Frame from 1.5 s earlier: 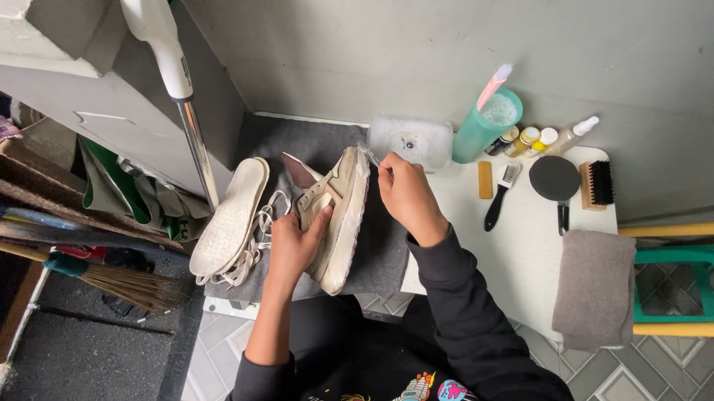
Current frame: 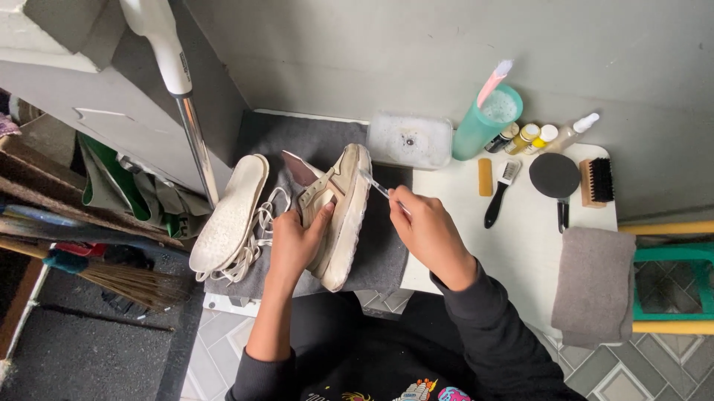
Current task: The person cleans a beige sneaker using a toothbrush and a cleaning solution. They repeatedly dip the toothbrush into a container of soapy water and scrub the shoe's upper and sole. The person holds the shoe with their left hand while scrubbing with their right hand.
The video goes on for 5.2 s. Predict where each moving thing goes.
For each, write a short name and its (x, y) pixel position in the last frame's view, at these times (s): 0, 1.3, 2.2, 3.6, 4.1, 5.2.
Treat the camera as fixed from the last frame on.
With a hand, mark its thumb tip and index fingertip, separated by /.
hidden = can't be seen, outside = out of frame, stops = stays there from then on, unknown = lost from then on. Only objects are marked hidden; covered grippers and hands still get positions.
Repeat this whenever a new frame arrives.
small clear-handled toothbrush: (386, 193) (388, 198) (369, 251) (371, 270) (377, 282) (379, 266)
right hand: (396, 204)/(396, 213) (399, 210)/(401, 219) (383, 261)/(384, 268) (384, 282)/(383, 286) (390, 296)/(388, 301) (388, 274)/(390, 280)

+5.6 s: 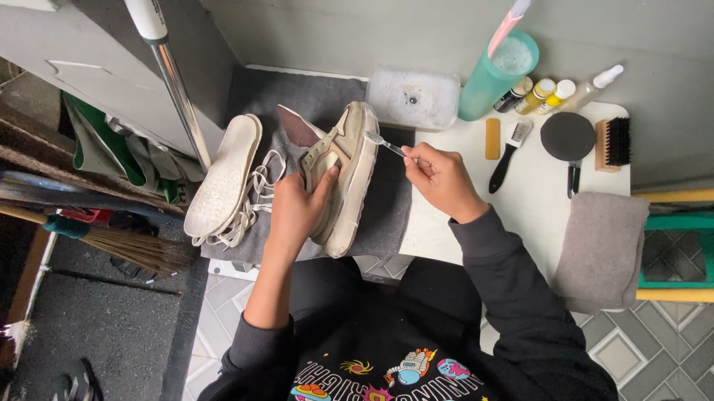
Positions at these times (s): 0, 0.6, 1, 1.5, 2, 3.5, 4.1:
small clear-handled toothbrush: (397, 150) (403, 164) (393, 107) (391, 120) (394, 148) (379, 166) (378, 180)
right hand: (406, 160)/(406, 166) (414, 173)/(412, 174) (407, 114)/(404, 112) (406, 129)/(402, 130) (410, 156)/(406, 156) (382, 183)/(376, 181) (380, 199)/(375, 196)

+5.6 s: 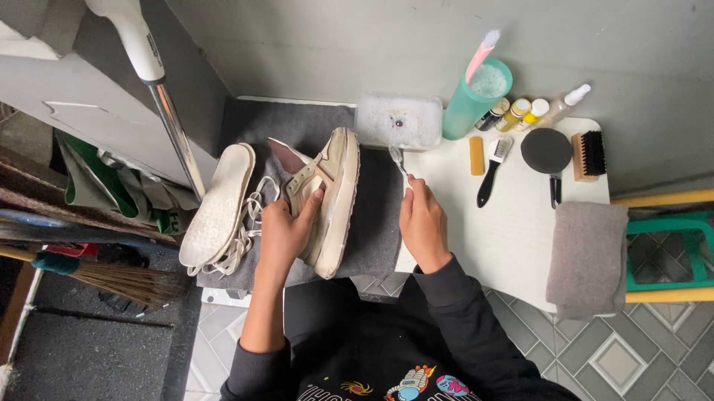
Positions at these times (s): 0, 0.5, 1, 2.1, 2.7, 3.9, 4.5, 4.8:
small clear-handled toothbrush: (404, 173) (387, 157) (393, 171) (364, 218) (362, 230) (366, 249) (390, 147) (390, 150)
right hand: (409, 192)/(409, 184) (393, 175)/(392, 170) (407, 186)/(401, 176) (382, 225)/(379, 228) (380, 239)/(383, 248) (385, 259)/(388, 266) (403, 153)/(403, 155) (407, 155)/(406, 158)

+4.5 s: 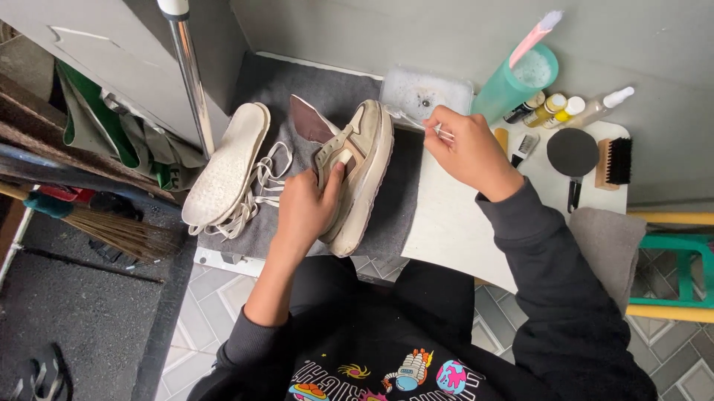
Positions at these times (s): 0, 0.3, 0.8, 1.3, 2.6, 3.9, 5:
small clear-handled toothbrush: (419, 126) (418, 129) (413, 149) (401, 182) (424, 157) (382, 232) (384, 232)
left hand: (342, 168)/(321, 199) (343, 168)/(321, 199) (344, 169)/(324, 201) (339, 164)/(321, 203) (342, 167)/(319, 202) (313, 184)/(309, 220) (320, 184)/(312, 222)
right hand: (432, 133)/(432, 135) (436, 137)/(434, 140) (433, 159)/(435, 164) (421, 193)/(423, 199) (432, 174)/(430, 167) (400, 247)/(398, 252) (397, 245)/(394, 248)

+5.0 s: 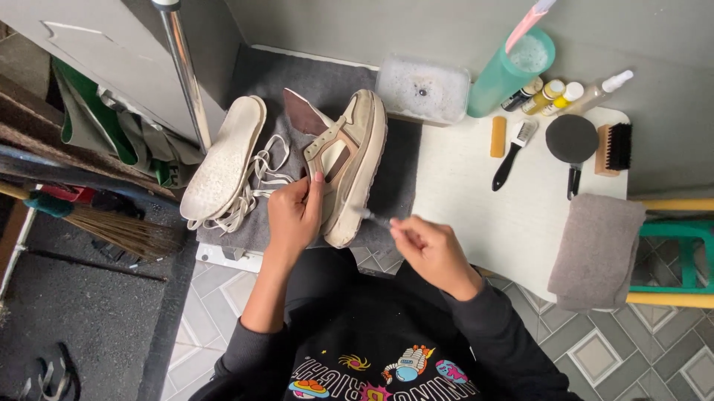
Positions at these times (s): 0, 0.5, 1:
small clear-handled toothbrush: (383, 222) (417, 145) (394, 167)
right hand: (396, 234)/(393, 238) (427, 155)/(424, 154) (407, 178)/(406, 182)

